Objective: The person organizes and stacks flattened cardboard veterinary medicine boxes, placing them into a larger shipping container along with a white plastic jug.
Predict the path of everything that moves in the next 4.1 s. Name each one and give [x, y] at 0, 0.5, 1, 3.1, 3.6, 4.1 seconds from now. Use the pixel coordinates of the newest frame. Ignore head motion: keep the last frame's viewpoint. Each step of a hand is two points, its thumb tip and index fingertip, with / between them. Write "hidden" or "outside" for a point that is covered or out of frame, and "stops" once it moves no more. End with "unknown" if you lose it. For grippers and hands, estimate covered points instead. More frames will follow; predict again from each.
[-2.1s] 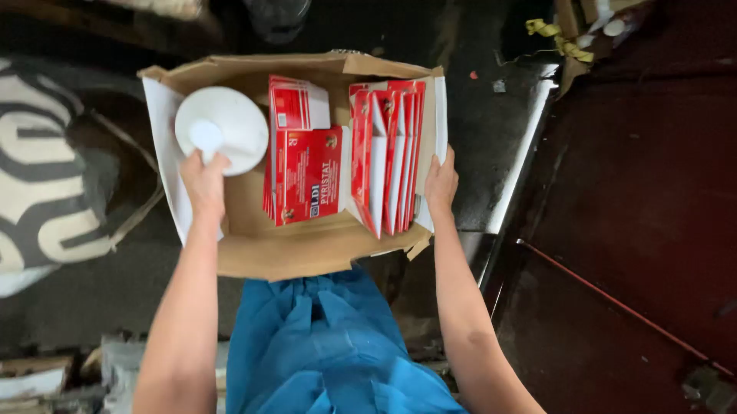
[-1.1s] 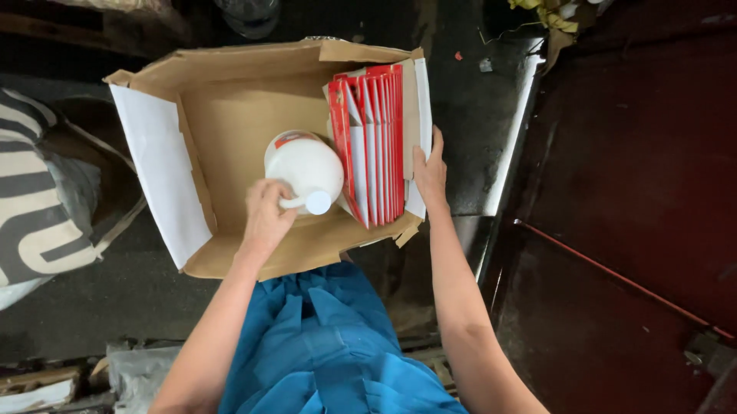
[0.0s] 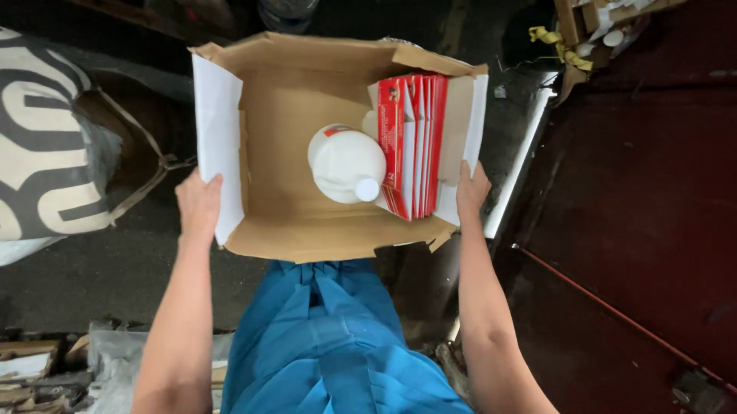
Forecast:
large open cardboard box: [336, 149] [327, 133] [323, 146] [359, 160] stops
left hand: [218, 177]/[215, 172] [202, 149]/[195, 140] [212, 170]/[192, 140] unknown
right hand: [466, 162]/[470, 156] [464, 166]/[466, 161] [452, 166]/[456, 156] outside unknown

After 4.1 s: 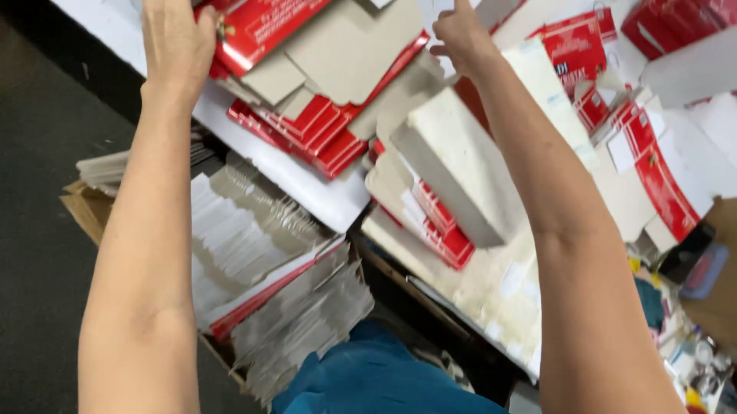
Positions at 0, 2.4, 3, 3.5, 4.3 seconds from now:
stack of flattened red medicine boxes: [311, 40] [687, 271] [568, 265] [532, 257] [574, 265]
left hand: [200, 8]/[198, 1] [545, 249]/[548, 208] [525, 226]/[518, 199] [453, 201]/[449, 210] [546, 226]/[545, 201]
right hand: [433, 23]/[438, 10] outside [681, 303]/[673, 282] [656, 305]/[659, 291] [662, 315]/[654, 299]

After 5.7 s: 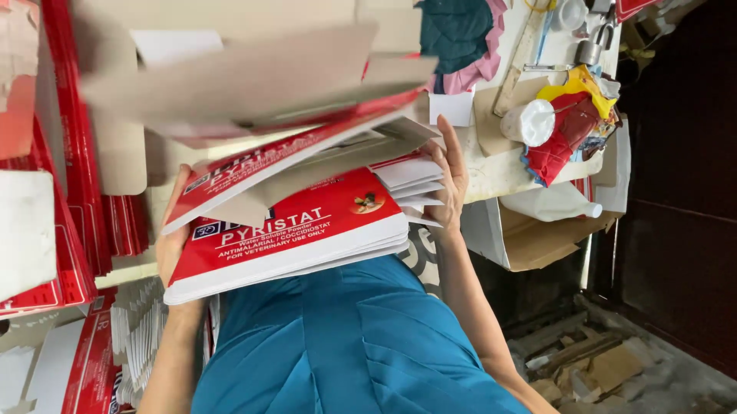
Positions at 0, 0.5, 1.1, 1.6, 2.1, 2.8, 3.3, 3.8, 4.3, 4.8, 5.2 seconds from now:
stack of flattened red medicine boxes: [294, 184] [298, 175] [299, 171] [282, 148] [285, 172] [274, 126] [270, 188] [314, 190] [301, 178] [444, 232] [558, 274]
left hand: [186, 206]/[183, 171] [210, 229]/[193, 193] [174, 232]/[189, 191] [166, 246]/[168, 193] [155, 264]/[185, 188] [211, 205]/[184, 192] [220, 228]/[62, 134] [244, 173]/[212, 156] [253, 213]/[237, 202] [277, 253]/[245, 253] [527, 289]/[523, 278]
right hand: [435, 151]/[446, 122] [444, 154]/[454, 123] [432, 163]/[448, 134] [454, 173]/[462, 138] [483, 200]/[460, 138] outside [402, 172]/[389, 95] [450, 178]/[461, 150] [458, 170]/[463, 140] [601, 312]/[576, 238] [559, 298]/[541, 276]

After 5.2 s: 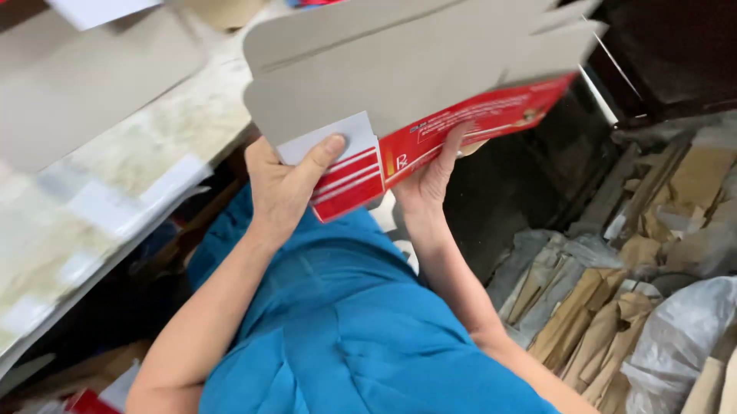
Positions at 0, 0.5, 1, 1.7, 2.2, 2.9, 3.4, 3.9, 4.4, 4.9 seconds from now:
stack of flattened red medicine boxes: [409, 98] [446, 116] [436, 96] [538, 19] [571, 33] outside outside [508, 14] [483, 19] [483, 19]
left hand: [330, 142]/[324, 130] [460, 97]/[454, 88] [470, 57]/[458, 48] outside outside [442, 29]/outside [431, 14]/outside [432, 5]/outside [437, 8]/outside [448, 23]/outside
right hand: [462, 132]/[431, 120] [489, 119]/[485, 109] [508, 60]/[525, 59] [607, 3]/outside [618, 10]/outside outside outside [539, 10]/[545, 6] [509, 57]/[517, 47] [544, 50]/[558, 37]

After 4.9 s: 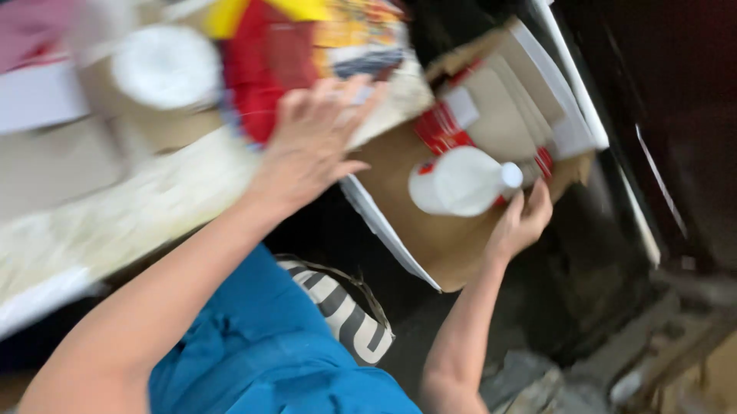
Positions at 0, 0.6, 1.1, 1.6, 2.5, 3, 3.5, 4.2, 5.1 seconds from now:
right hand: [516, 192]/[536, 182] [255, 262]/[249, 239] outside outside outside unknown

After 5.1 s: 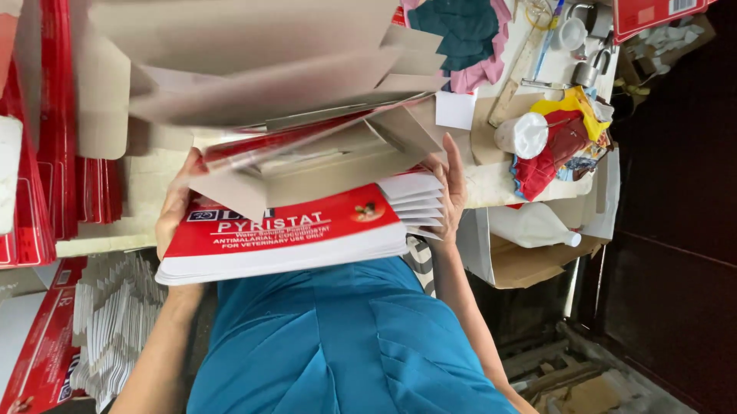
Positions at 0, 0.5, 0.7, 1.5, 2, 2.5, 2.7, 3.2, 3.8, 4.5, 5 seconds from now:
stack of flattened red medicine boxes: [297, 178] [299, 173] [297, 172] [310, 146] [312, 153] [324, 144] [315, 140] [318, 119] [310, 146] [331, 154] [305, 62]
left hand: [183, 186]/[194, 155] [183, 202]/[184, 164] [185, 209]/[185, 176] [188, 218]/[202, 186] [203, 204]/[221, 200] [209, 249]/[183, 170] [261, 225]/[199, 150] [255, 198]/[243, 189] [250, 192]/[229, 174] [281, 218]/[254, 157] [286, 89]/[240, 5]
right hand: [434, 168]/[450, 136] [437, 171]/[447, 141] [443, 168]/[446, 146] [443, 183]/[459, 149] [446, 197]/[457, 154] [471, 179]/[493, 146] [482, 178]/[485, 126] [433, 63]/outside [436, 159]/[426, 127] [491, 189]/[456, 159] [371, 60]/[396, 9]

